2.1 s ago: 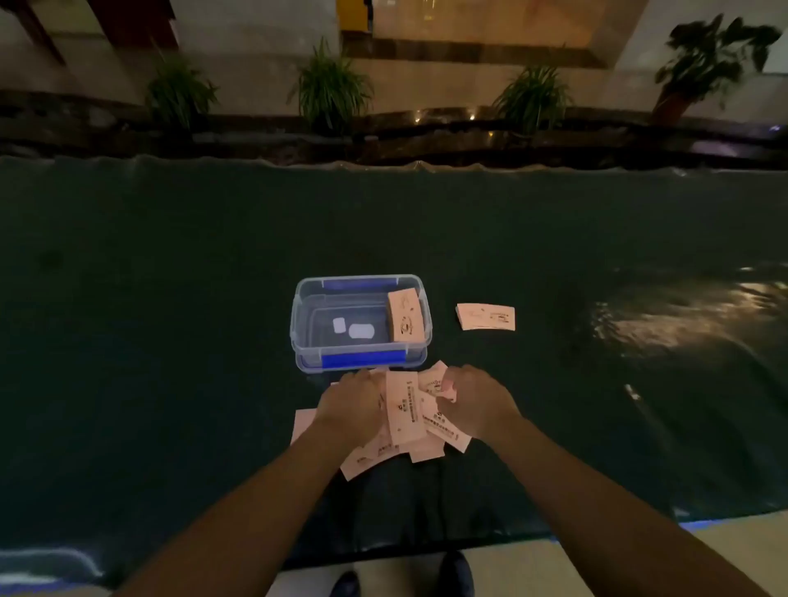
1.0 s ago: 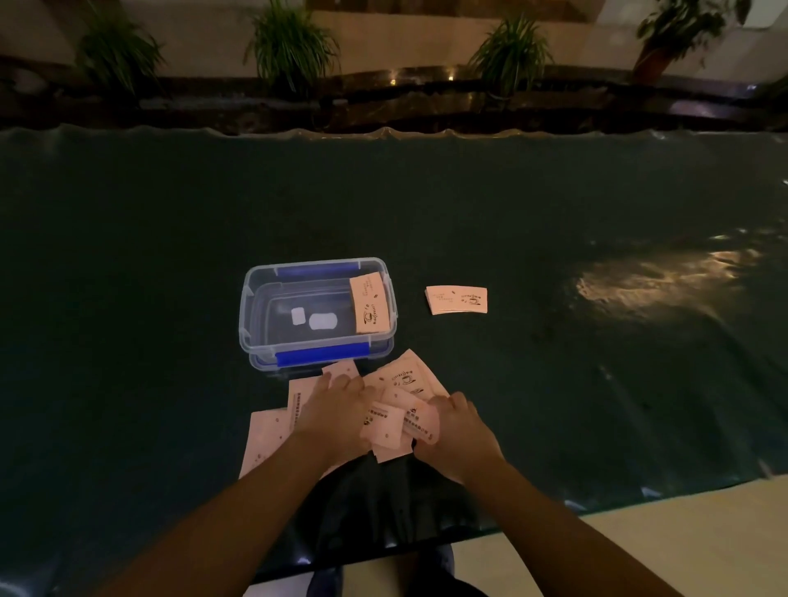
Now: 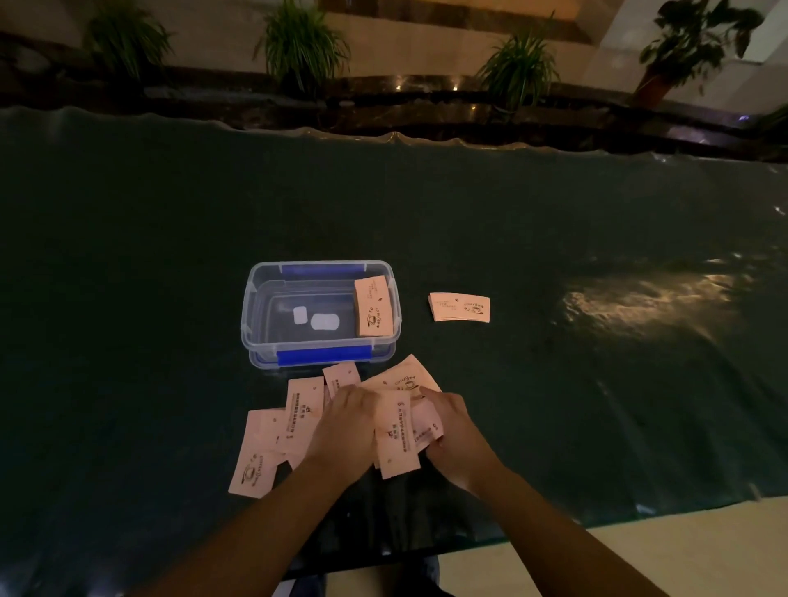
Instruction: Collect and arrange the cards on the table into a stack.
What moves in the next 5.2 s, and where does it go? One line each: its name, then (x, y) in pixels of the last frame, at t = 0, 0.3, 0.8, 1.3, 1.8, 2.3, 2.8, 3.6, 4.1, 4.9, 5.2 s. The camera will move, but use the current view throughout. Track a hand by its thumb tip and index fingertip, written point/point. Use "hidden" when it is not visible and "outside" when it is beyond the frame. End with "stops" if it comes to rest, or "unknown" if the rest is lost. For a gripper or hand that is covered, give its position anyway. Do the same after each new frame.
bunch of pink cards: (396, 421) (397, 419) (396, 419) (406, 416) (405, 417) (406, 417) (399, 421) (416, 420) (416, 417) (436, 398) (429, 395)
left hand: (384, 429)/(386, 390) (395, 441)/(403, 405) (385, 414)/(373, 379) (400, 433)/(395, 399) (395, 428)/(382, 389) (387, 431)/(388, 392) (379, 441)/(366, 401) (392, 443)/(377, 407) (400, 433)/(390, 410) (420, 425)/(413, 406) (434, 426)/(419, 403)
right hand: (428, 437)/(417, 388) (425, 447)/(395, 391) (428, 461)/(400, 419) (446, 446)/(424, 403) (441, 465)/(423, 416) (443, 461)/(426, 412) (432, 444)/(409, 403) (424, 446)/(435, 415) (401, 437)/(426, 409) (431, 402)/(445, 383) (417, 406)/(433, 386)

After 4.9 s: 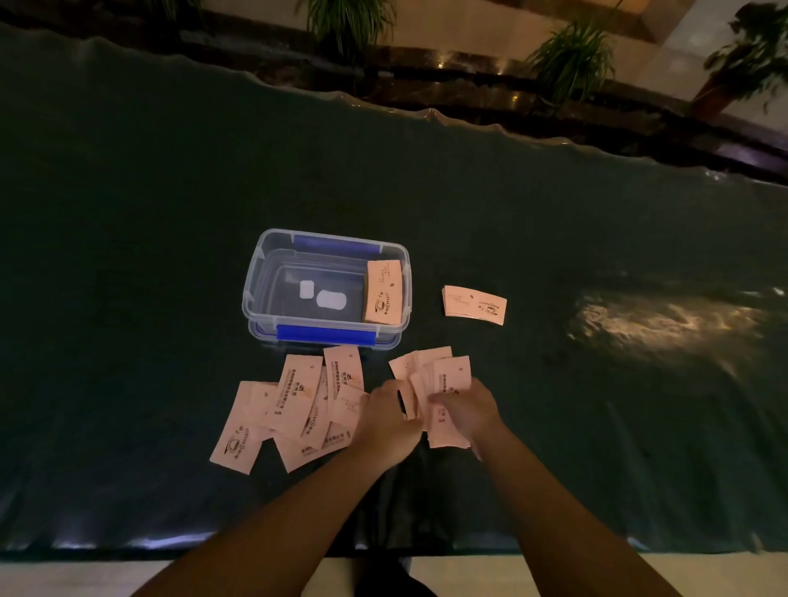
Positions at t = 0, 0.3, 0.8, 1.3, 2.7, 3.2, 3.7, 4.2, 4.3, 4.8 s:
bunch of pink cards: (436, 396) (429, 392) (424, 404) (384, 413) (368, 415) (378, 422) (375, 420) (393, 408) (391, 408) (352, 413)
left hand: (415, 421)/(411, 400) (429, 424)/(417, 398) (404, 426)/(402, 416) (371, 427)/(370, 414) (337, 434)/(339, 412) (337, 420)/(335, 400) (356, 431)/(362, 412) (315, 479)/(292, 426) (313, 480)/(298, 429) (296, 432)/(283, 375)
right hand: (430, 399)/(447, 381) (415, 401)/(435, 383) (410, 406)/(418, 390) (366, 422)/(369, 395) (358, 408)/(354, 396) (374, 426)/(373, 406) (390, 407)/(374, 401) (385, 407)/(391, 393) (380, 407)/(387, 393) (342, 427)/(343, 398)

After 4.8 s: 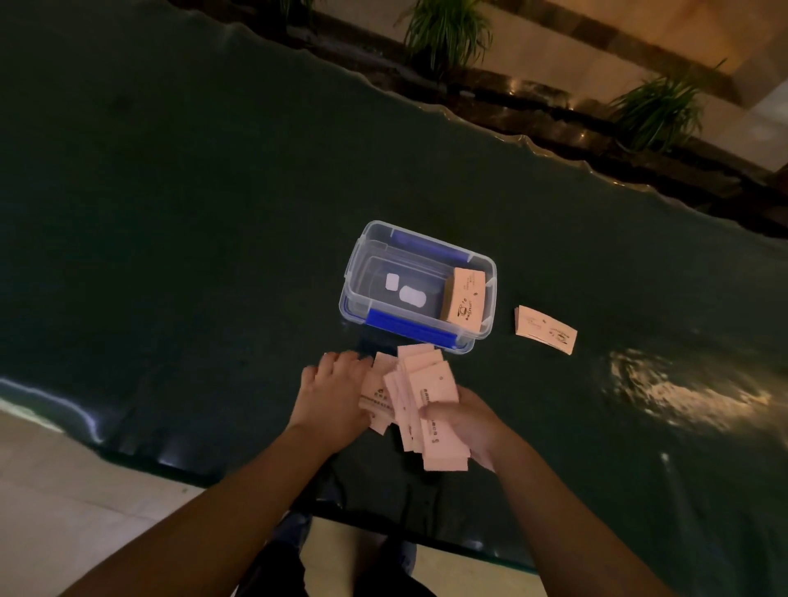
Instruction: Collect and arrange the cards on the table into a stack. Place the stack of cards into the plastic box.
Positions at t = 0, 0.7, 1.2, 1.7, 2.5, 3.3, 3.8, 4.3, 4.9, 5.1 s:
bunch of pink cards: (426, 404) (391, 398) (404, 396) (396, 389) (372, 391) (368, 400) (394, 387) (523, 363) (584, 343) (571, 326)
left hand: (371, 409)/(367, 355) (354, 402)/(328, 361) (349, 410)/(328, 370) (344, 419)/(333, 376) (332, 394)/(310, 370) (371, 384)/(364, 380) (396, 381)/(407, 374) (534, 355)/(526, 348) (597, 348)/(561, 336) (584, 328)/(529, 323)
right hand: (418, 414)/(418, 388) (382, 420)/(397, 377) (397, 398)/(410, 382) (380, 393)/(397, 364) (365, 421)/(378, 373) (372, 401)/(368, 366) (398, 388)/(411, 348) (566, 371)/(560, 359) (597, 349)/(618, 345) (584, 330)/(604, 320)

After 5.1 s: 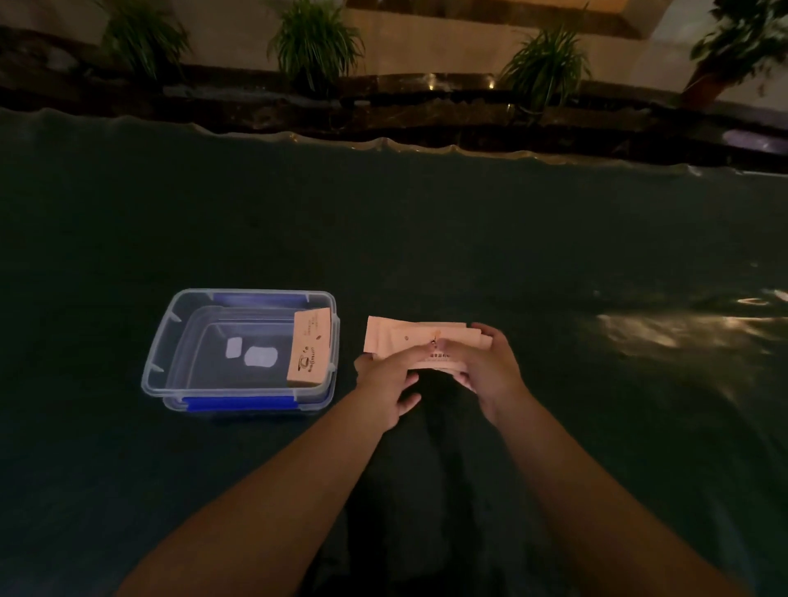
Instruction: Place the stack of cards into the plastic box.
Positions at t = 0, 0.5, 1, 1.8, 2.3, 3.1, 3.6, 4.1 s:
bunch of pink cards: (428, 345) (430, 344) (420, 354) (424, 428) (420, 405) (411, 409) (403, 426) (388, 429)
left hand: (434, 346)/(391, 351) (425, 322)/(370, 335) (417, 339)/(392, 342) (441, 431)/(430, 408) (433, 464)/(412, 376) (419, 460)/(407, 381) (409, 465)/(399, 402) (390, 476)/(390, 397)
right hand: (439, 346)/(465, 325) (447, 333)/(472, 328) (438, 349)/(448, 350) (431, 465)/(424, 426) (398, 458)/(420, 379) (398, 454)/(423, 378) (381, 473)/(408, 402) (384, 484)/(418, 415)

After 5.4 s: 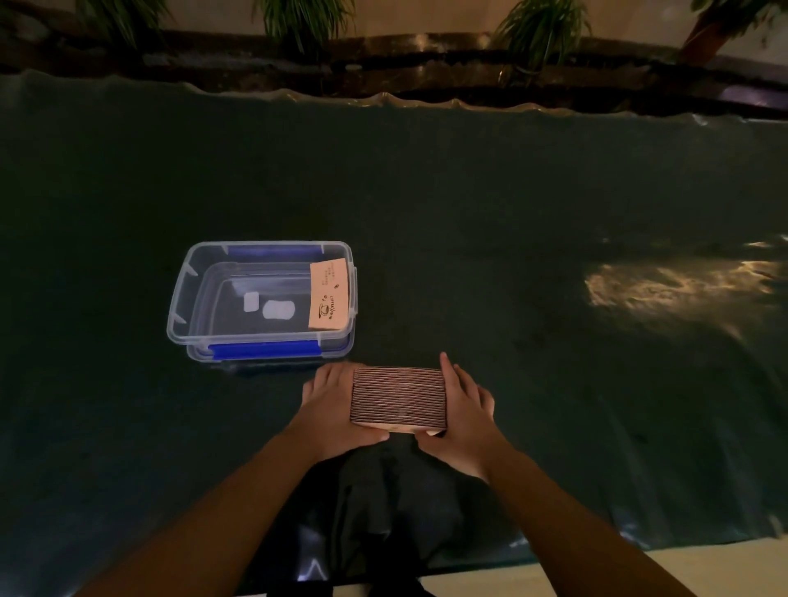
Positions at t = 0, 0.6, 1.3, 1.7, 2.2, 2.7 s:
bunch of pink cards: (399, 399) (397, 404) (389, 365) (293, 301) (244, 261) (263, 296)
left hand: (392, 432)/(364, 360) (391, 435)/(367, 365) (373, 410)/(361, 342) (276, 317)/(285, 273) (236, 263)/(242, 251) (256, 283)/(263, 287)
right hand: (412, 436)/(443, 350) (413, 434)/(432, 373) (402, 427)/(411, 365) (297, 347)/(328, 286) (239, 261)/(257, 255) (258, 285)/(272, 293)

